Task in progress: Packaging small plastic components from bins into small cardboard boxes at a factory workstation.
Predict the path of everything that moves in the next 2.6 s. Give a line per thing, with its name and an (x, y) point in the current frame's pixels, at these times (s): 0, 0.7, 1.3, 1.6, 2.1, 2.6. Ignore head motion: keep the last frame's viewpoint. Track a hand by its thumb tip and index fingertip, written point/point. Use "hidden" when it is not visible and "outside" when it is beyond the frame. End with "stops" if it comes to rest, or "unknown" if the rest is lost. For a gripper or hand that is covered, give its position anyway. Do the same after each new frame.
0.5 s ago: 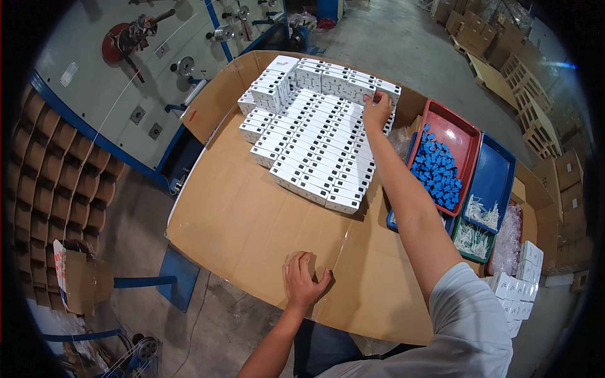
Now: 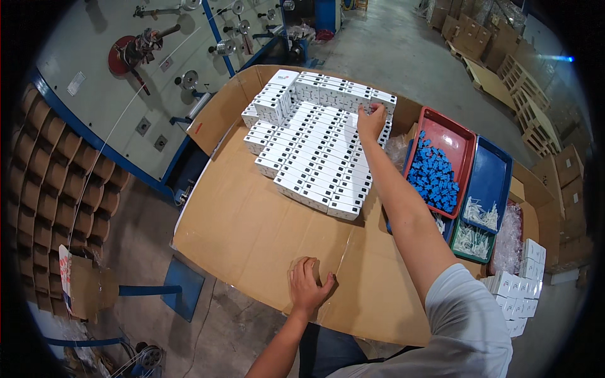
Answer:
small white cardboard box: hidden hidden (508, 327) (506, 324) (513, 321) (493, 327)
left hand: (330, 274)/(314, 259) (317, 263)/(309, 252) (318, 262)/(307, 251) (362, 306)/(357, 291) (390, 313)/(394, 302) (437, 320)/(439, 308)
right hand: (360, 107)/(372, 106) (377, 333)/(375, 327) (513, 307)/(518, 309) (508, 305)/(512, 312) (508, 324)/(516, 323) (489, 334)/(500, 325)

